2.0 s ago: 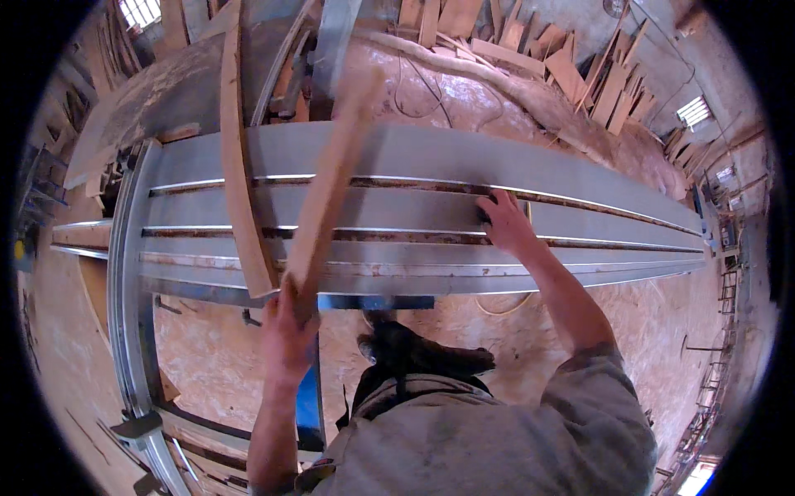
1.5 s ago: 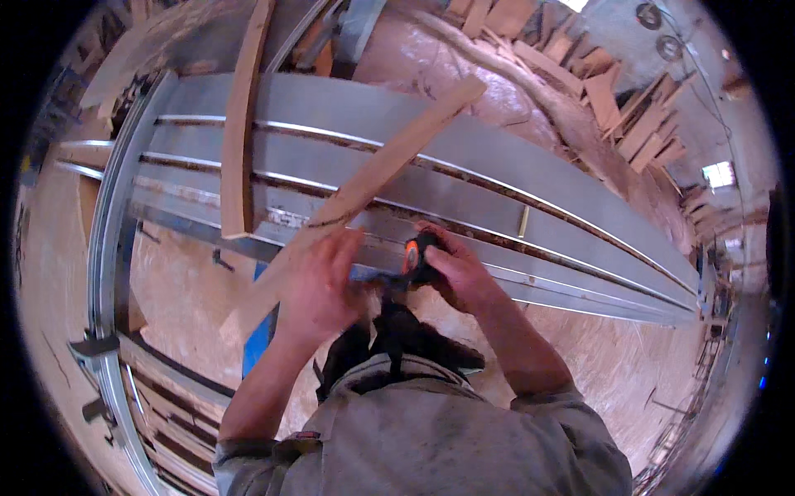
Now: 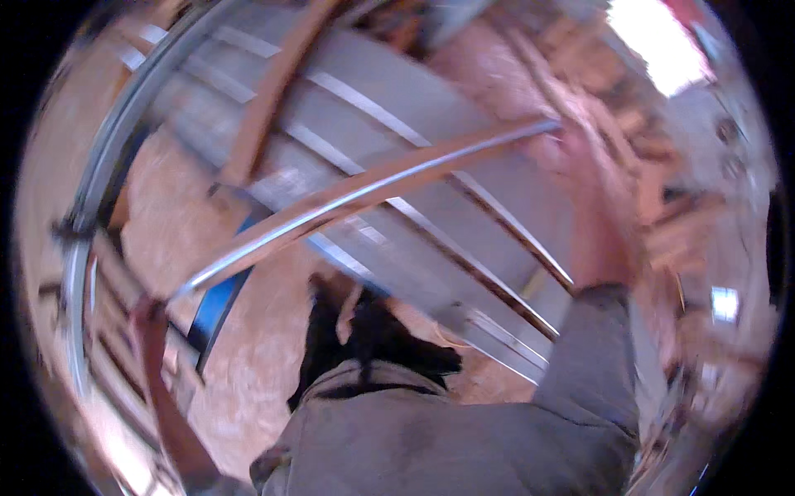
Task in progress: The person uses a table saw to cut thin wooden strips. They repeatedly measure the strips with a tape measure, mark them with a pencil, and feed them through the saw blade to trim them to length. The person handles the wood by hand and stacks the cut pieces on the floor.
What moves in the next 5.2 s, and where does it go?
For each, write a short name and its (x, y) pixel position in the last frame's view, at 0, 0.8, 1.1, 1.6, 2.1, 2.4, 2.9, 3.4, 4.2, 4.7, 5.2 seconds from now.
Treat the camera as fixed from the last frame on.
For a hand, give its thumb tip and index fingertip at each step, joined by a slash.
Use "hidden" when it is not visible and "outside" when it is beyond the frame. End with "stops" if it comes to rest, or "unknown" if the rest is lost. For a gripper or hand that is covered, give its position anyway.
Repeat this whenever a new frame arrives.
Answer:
wooden strip with dark streak: (348, 193) (348, 193) (348, 193) (348, 193) (348, 193) (348, 193) (348, 193) (360, 185) (304, 346) outside outside
orange and black tape measure: (154, 310) (177, 302) (180, 302) (183, 297) (239, 297) (290, 310) (166, 364) (151, 378) stops
left hand: (162, 310)/(163, 303) (177, 303)/(173, 296) (176, 303)/(171, 297) (178, 301)/(173, 294) (214, 320)/(205, 303) (273, 334)/(250, 302) (161, 355)/(146, 352) (172, 376)/(146, 356) (316, 447)/(292, 439) outside outside
right hand: (549, 121)/(546, 118) (563, 114)/(554, 119) (561, 112)/(553, 113) (567, 113)/(560, 115) (595, 120)/(581, 116) (394, 235)/(386, 231) (333, 255)/(332, 261) (319, 211)/(301, 218) (290, 372)/(277, 356) outside/(278, 495) (283, 414)/(282, 396)

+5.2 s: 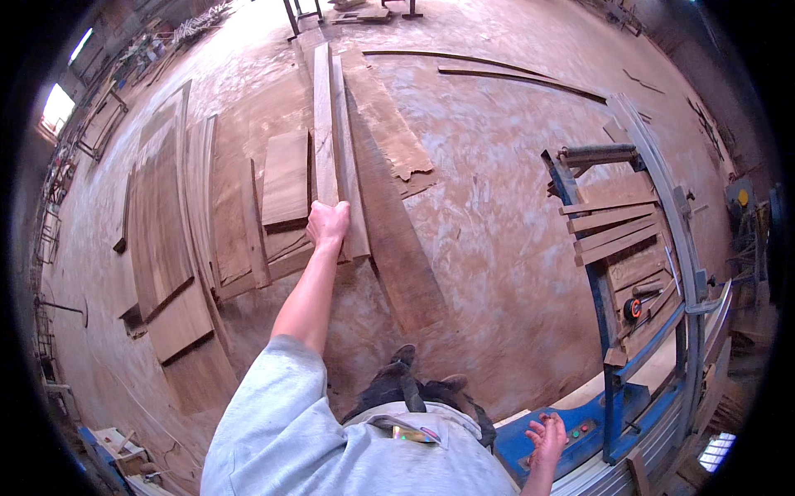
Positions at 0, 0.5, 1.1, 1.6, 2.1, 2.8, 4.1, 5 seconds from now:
wooden strip with dark streak: (325, 130) (358, 146) hidden hidden hidden hidden hidden hidden
long wooden strip: (638, 471) (638, 471) (638, 471) (646, 488) (662, 458) (673, 414) (680, 403) (674, 418)
metal sliding saw table with fence: (609, 479) (609, 479) (609, 479) outside (607, 494) (615, 471) (599, 473) (603, 473)
left hand: (343, 206)/(325, 209) (367, 195)/(357, 211) (555, 284)/(560, 265) (616, 461)/(632, 450) (647, 404)/(657, 400) (669, 375)/(677, 372) (674, 357)/(693, 349) (674, 375)/(693, 365)
right hand: (553, 418)/(552, 413) (539, 433)/(537, 429) (596, 468)/(600, 472) (593, 463)/(599, 474) (586, 468)/(594, 476) (569, 478)/(585, 486) (572, 475)/(588, 483) (581, 468)/(588, 477)

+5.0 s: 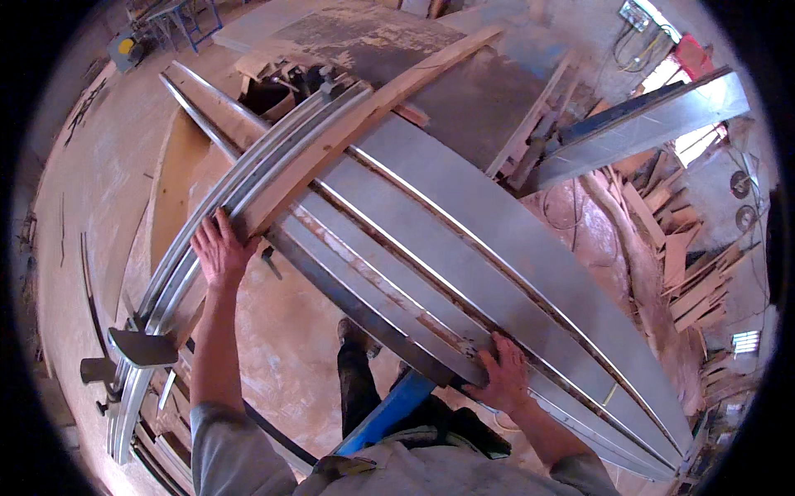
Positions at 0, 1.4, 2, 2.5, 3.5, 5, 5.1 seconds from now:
long wooden strip: (320, 151) (315, 154) (291, 170) (282, 169) (276, 188) (428, 362) (428, 363)
short wooden offcut strip: hidden hidden (432, 56) (419, 55) (459, 115) (461, 371) (461, 373)
metal sliding saw table with fence: (466, 279) (466, 272) (439, 254) (391, 218) (427, 268) (527, 379) (527, 379)
left hand: (253, 238)/(216, 209) (250, 238)/(213, 209) (249, 242)/(213, 212) (246, 254)/(210, 216) (247, 256)/(221, 219) (453, 328)/(439, 301) (453, 327)/(439, 302)
right hand: (469, 389)/(482, 354) (467, 383)/(481, 348) (515, 166)/(516, 142) (428, 78)/(407, 64) (465, 180)/(477, 157) (440, 392)/(436, 369) (440, 393)/(436, 370)

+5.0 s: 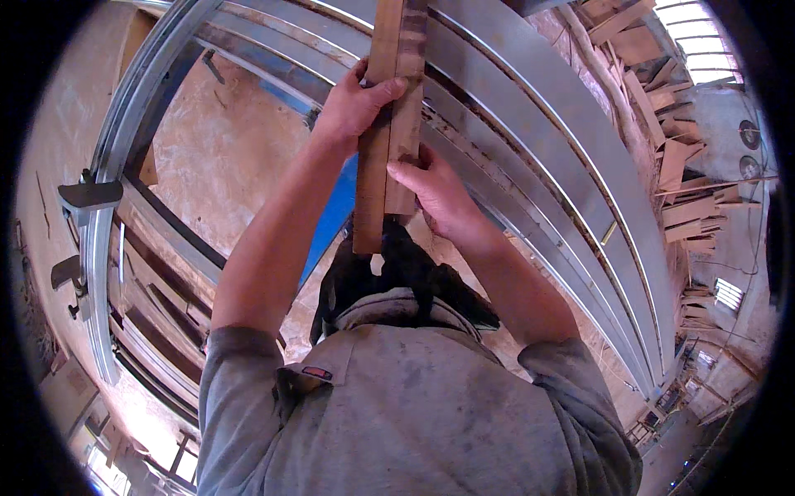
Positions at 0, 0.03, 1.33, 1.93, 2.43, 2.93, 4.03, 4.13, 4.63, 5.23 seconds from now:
long wooden strip: (375, 124) (375, 125) (346, 293) (334, 491) outside (352, 492) hidden hidden hidden hidden
short wooden offcut strip: (407, 105) (407, 106) (426, 148) (428, 131) (429, 126) (429, 87) (417, 114) (427, 116) (400, 141) (400, 141)
orange and black tape measure: hidden hidden (220, 369) (220, 369) (220, 369) (220, 369) (209, 333) (200, 358) (325, 411) (345, 399)
left hand: (405, 82)/(392, 67) (405, 80)/(392, 68) (379, 338)/(340, 300) (349, 482)/(340, 483) (359, 486)/(364, 492) (356, 481)/(366, 490) (216, 337)/(191, 319) (208, 350)/(187, 338) (315, 394)/(301, 359) (346, 381)/(328, 359)
right hand: (391, 164)/(392, 149) (391, 164)/(391, 150) (433, 228)/(412, 233) (419, 150)/(407, 155) (429, 144)/(416, 170) (441, 167)/(434, 159) (425, 224)/(406, 226) (421, 235)/(405, 230) (418, 281)/(415, 276) (393, 339)/(382, 326)

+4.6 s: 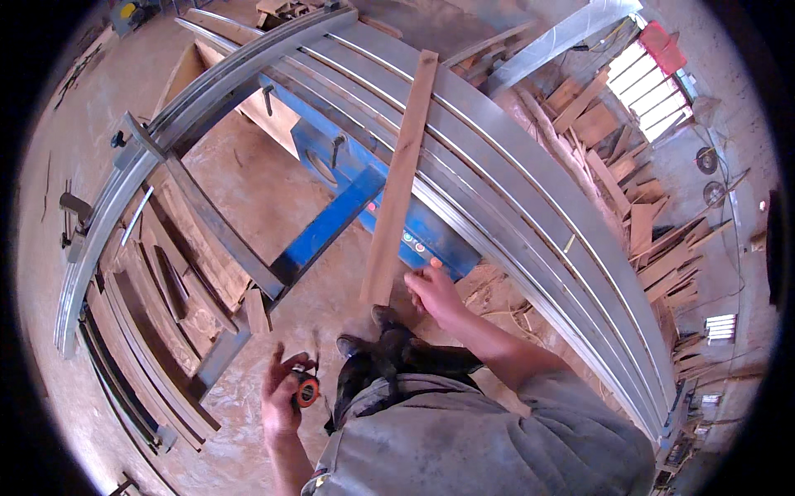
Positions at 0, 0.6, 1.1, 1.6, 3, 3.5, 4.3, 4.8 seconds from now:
orange and black tape measure: (304, 391) (328, 370) (376, 401) (386, 367) (371, 374) stops
left hand: (294, 378)/(285, 346) (329, 378)/(313, 355) (341, 413)/(339, 416) (360, 356)/(362, 362) (368, 345)/(371, 351) stops
right hand: (407, 277)/(404, 281) (386, 307)/(376, 300) (450, 85)/(446, 90) (415, 100)/(420, 111) (424, 237)/(422, 247) (417, 225)/(410, 233) (407, 204)/(401, 217) (405, 192)/(395, 210)

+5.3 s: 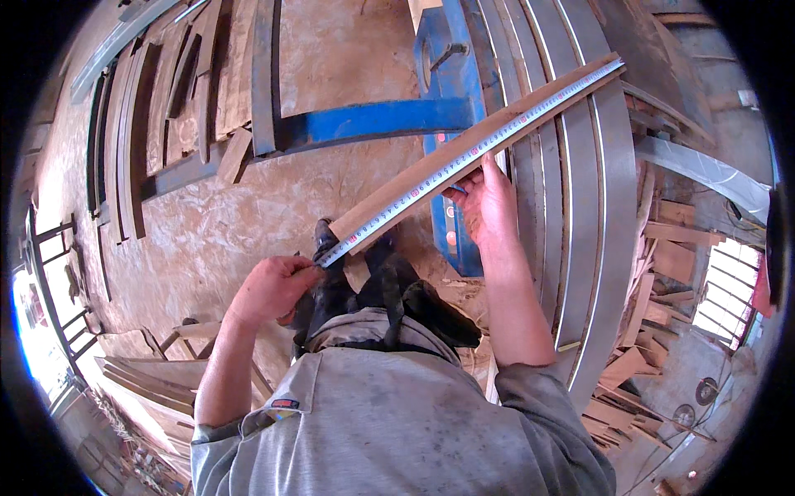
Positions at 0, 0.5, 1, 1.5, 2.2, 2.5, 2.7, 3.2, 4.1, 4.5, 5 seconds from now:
short wooden offcut strip: (482, 140) (479, 143) (485, 146) (475, 154) (507, 157) (532, 245) (554, 344) (546, 406) hidden hidden hidden
orange and black tape measure: (296, 304) (294, 303) (298, 306) (277, 303) (177, 146) (188, 118) (193, 115) (190, 125) stops
left hand: (316, 274)/(316, 280) (316, 272)/(316, 276) (323, 274)/(322, 274) (287, 251)/(308, 249) (180, 105)/(182, 107) (194, 85)/(190, 86) (196, 85)/(191, 80) (177, 113)/(163, 102) (222, 329)/(216, 318) (196, 325)/(190, 314) (140, 266)/(136, 253)
right hand: (490, 150)/(468, 153) (495, 149)/(466, 148) (495, 150)/(465, 142) (483, 171)/(446, 164) (444, 225)/(441, 214) (462, 335)/(465, 323) (483, 387)/(488, 385) (482, 428)/(481, 436) (333, 275)/(327, 262) (207, 256)/(211, 258) (162, 239)/(169, 215)

